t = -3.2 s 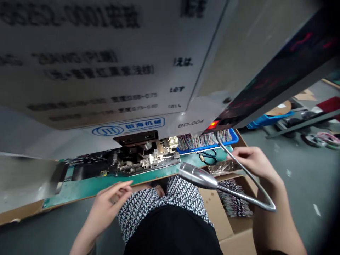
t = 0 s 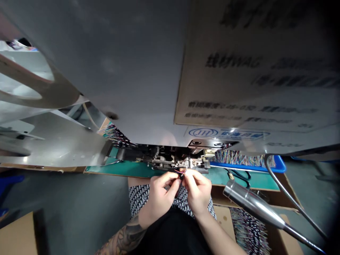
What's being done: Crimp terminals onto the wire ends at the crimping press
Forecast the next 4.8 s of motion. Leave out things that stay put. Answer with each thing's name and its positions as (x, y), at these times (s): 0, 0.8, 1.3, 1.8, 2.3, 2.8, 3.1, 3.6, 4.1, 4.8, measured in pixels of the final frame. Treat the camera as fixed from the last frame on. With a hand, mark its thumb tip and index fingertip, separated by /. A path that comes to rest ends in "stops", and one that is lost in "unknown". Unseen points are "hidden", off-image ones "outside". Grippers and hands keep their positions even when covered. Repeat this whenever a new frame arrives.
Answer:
left hand: (178, 179)/(182, 180) (174, 175)/(179, 177) (173, 175)/(177, 178) (170, 177)/(175, 178) (171, 174)/(175, 174) (168, 179)/(172, 181) (171, 176)/(176, 176) (171, 173)/(175, 173) (170, 178)/(174, 181) (171, 174)/(174, 176)
right hand: (185, 170)/(180, 175) (184, 164)/(188, 185) (183, 165)/(186, 186) (183, 169)/(181, 176) (183, 165)/(182, 181) (179, 173)/(180, 182) (185, 168)/(185, 174) (183, 165)/(186, 180) (182, 173)/(182, 181) (183, 165)/(186, 183)

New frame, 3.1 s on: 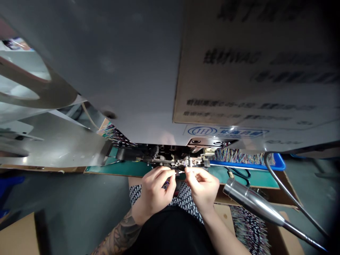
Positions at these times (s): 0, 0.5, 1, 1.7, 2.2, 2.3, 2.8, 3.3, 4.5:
multicolored wire harness: (178, 173) (177, 171) (177, 176) (177, 170) (177, 174) (177, 173) (178, 170) (178, 172) (171, 188)
left hand: (172, 175)/(176, 175) (171, 172)/(175, 172) (170, 177)/(174, 180) (171, 173)/(174, 175) (170, 175)/(173, 177) (170, 174)/(174, 176) (171, 173)/(175, 173) (171, 174)/(175, 176) (166, 183)/(166, 187)
right hand: (185, 167)/(185, 173) (183, 163)/(186, 178) (182, 172)/(182, 180) (183, 164)/(186, 182) (181, 170)/(181, 177) (183, 170)/(183, 176) (184, 165)/(188, 182) (183, 167)/(184, 177) (186, 184)/(186, 183)

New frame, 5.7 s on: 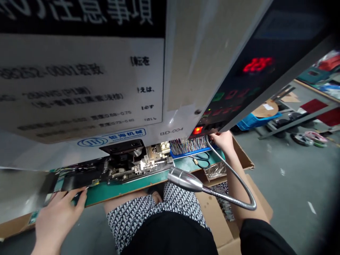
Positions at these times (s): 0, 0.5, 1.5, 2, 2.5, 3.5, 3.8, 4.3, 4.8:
multicolored wire harness: hidden (130, 199) (152, 189) (146, 185) (145, 181) (142, 184) (144, 182) stops
right hand: (209, 133)/(212, 137) (173, 177)/(174, 179) (156, 179)/(158, 182) (146, 178)/(149, 182) (147, 170)/(152, 183) (143, 177)/(147, 189) (147, 171)/(146, 178) (146, 168)/(146, 176) (144, 170)/(146, 184)

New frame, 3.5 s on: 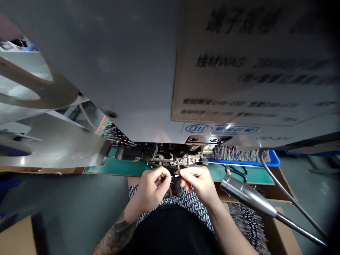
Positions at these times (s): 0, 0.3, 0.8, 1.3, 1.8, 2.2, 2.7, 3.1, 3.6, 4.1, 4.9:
multicolored wire harness: (175, 176) (177, 174) (177, 172) (176, 172) (178, 173) (178, 171) (175, 179) (174, 183) (178, 172) stops
left hand: (170, 177)/(170, 183) (171, 175)/(170, 181) (171, 173)/(172, 178) (170, 175)/(172, 178) (172, 173)/(172, 179) (172, 171)/(172, 176) (169, 178)/(170, 183) (168, 181)/(168, 189) (170, 174)/(171, 179) stops
right hand: (178, 170)/(179, 181) (182, 165)/(179, 171) (183, 162)/(179, 169) (180, 163)/(178, 177) (183, 165)/(182, 178) (182, 162)/(183, 178) (179, 177)/(181, 183) (179, 183)/(178, 188) (184, 166)/(183, 174) (182, 163)/(182, 176) (180, 166)/(180, 176)

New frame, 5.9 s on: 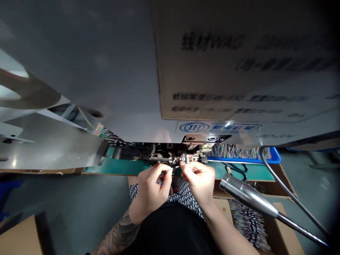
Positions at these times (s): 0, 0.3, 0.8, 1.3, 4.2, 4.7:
multicolored wire harness: (176, 168) (176, 168) (175, 181) (168, 181) hidden hidden
left hand: (169, 171)/(171, 173) (168, 170)/(170, 173) (171, 187)/(172, 191) (168, 185)/(170, 185) unknown
right hand: (181, 161)/(183, 176) (181, 161)/(182, 174) (180, 181)/(180, 174) (169, 194)/(170, 200) (247, 141)/(244, 143) (269, 147)/(266, 147)

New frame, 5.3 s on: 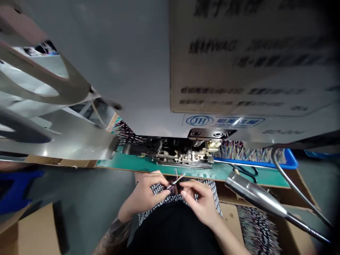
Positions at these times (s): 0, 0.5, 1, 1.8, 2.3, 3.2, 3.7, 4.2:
multicolored wire harness: (173, 185) (177, 183) (181, 173) (182, 172) stops
left hand: (169, 190)/(169, 190) (175, 188)/(177, 187) (177, 177)/(176, 182) (177, 175)/(177, 179) (176, 172)/(177, 175) (177, 172)/(177, 177) (177, 172)/(174, 179) (177, 171)/(177, 177)
right hand: (182, 191)/(180, 186) (183, 173)/(186, 183) (188, 165)/(183, 167) (188, 162)/(185, 171) (187, 159)/(186, 174) (187, 159)/(186, 176) (185, 164)/(182, 172) (187, 160)/(188, 174)

